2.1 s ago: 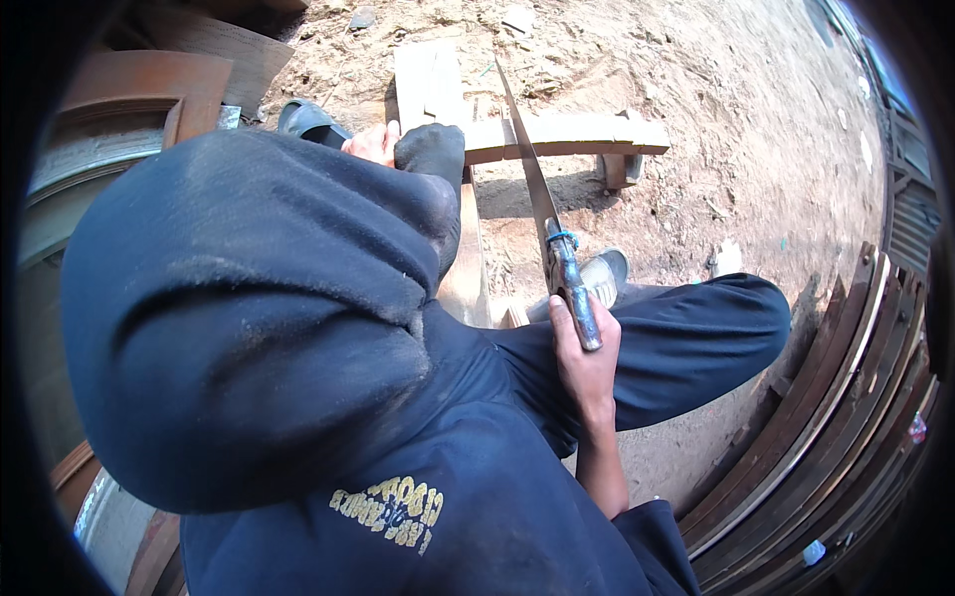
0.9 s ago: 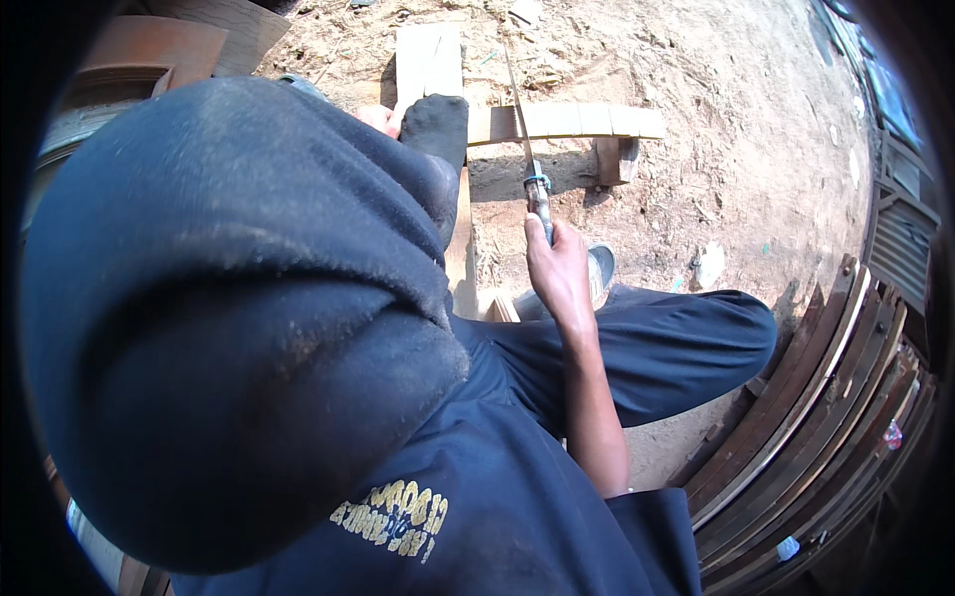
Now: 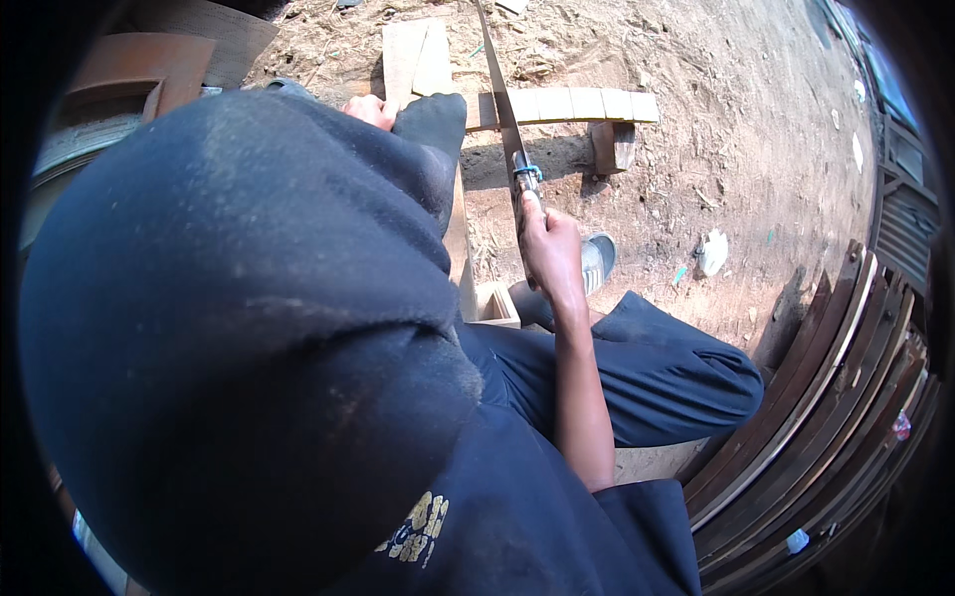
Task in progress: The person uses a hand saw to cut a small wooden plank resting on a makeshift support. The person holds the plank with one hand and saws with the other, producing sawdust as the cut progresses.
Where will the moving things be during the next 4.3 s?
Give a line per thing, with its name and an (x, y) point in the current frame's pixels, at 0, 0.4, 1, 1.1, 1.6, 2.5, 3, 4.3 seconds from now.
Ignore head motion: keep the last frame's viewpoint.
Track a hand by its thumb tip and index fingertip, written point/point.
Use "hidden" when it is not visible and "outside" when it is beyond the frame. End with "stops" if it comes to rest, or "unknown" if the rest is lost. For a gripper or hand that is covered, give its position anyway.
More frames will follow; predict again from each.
hand saw with blue-banded handle: (515, 146) (512, 139) (514, 187) (511, 161) (508, 131) (510, 150) (517, 176) (511, 178)
left hand: (397, 109)/(385, 114) (385, 104)/(376, 116) (382, 106)/(368, 121) (384, 103)/(368, 119) (381, 112)/(373, 115) (375, 119)/(372, 115) (375, 120)/(376, 112) (391, 100)/(372, 119)
right hand: (527, 200)/(527, 239) (525, 190)/(524, 232) (521, 231)/(527, 272) (519, 213)/(526, 255) (519, 181)/(520, 221) (518, 206)/(518, 245) (530, 225)/(529, 265) (522, 227)/(520, 264)

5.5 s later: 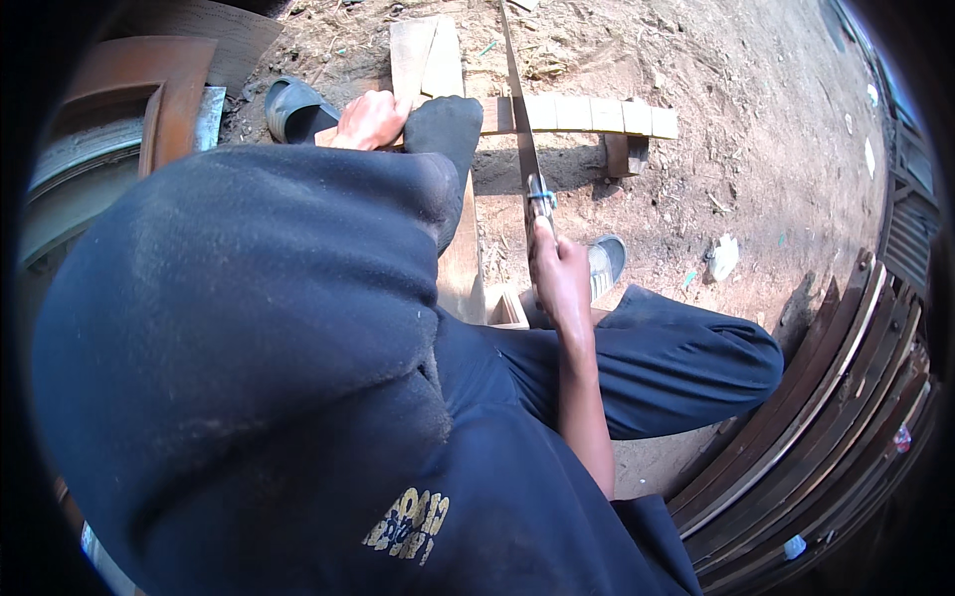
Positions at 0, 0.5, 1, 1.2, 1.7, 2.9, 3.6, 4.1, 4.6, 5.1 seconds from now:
hand saw with blue-banded handle: (531, 167) (536, 188) (534, 178) (527, 131) (530, 154) (533, 116) (530, 174) (528, 137) (529, 127) (522, 147)
right hand: (541, 221)/(539, 262) (544, 238)/(540, 274) (539, 225)/(536, 263) (539, 188)/(534, 230) (541, 205)/(536, 249) (539, 167)/(533, 211) (540, 224)/(534, 265) (537, 186)/(531, 229) (538, 182)/(533, 225) (536, 199)/(531, 238)

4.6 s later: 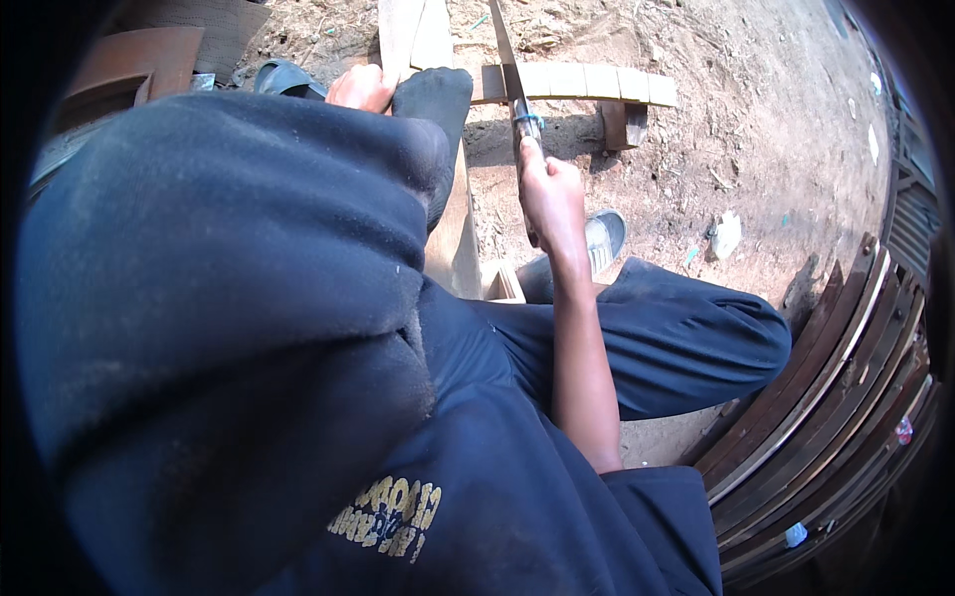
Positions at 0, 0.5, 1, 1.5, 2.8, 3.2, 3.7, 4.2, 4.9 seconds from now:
hand saw with blue-banded handle: (516, 95) (510, 116) (521, 154) (520, 164) (524, 160) (523, 156) (522, 151) (523, 123) (518, 162)
right hand: (528, 151)/(524, 195) (526, 168)/(523, 209) (527, 200)/(521, 239) (525, 209)/(522, 248) (529, 206)/(525, 247) (533, 202)/(529, 241) (532, 198)/(529, 238) (533, 179)/(532, 222) (525, 214)/(526, 257)

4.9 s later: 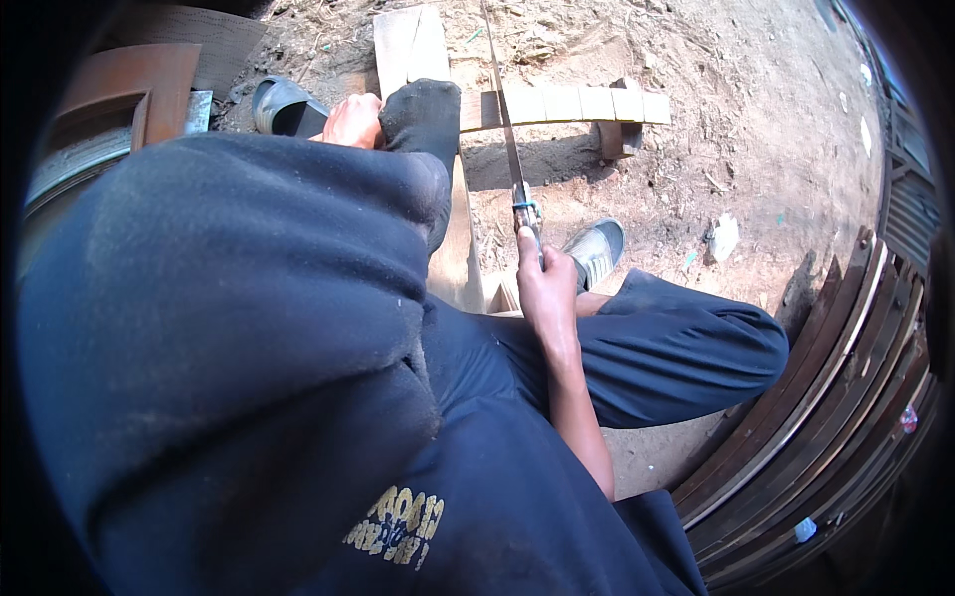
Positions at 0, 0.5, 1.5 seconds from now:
hand saw with blue-banded handle: (516, 176) (513, 184) (515, 137)
left hand: (366, 103)/(364, 96) (379, 100)/(360, 108) (388, 101)/(373, 101)
right hand: (525, 227)/(527, 269) (519, 231)/(518, 270) (519, 190)/(516, 231)

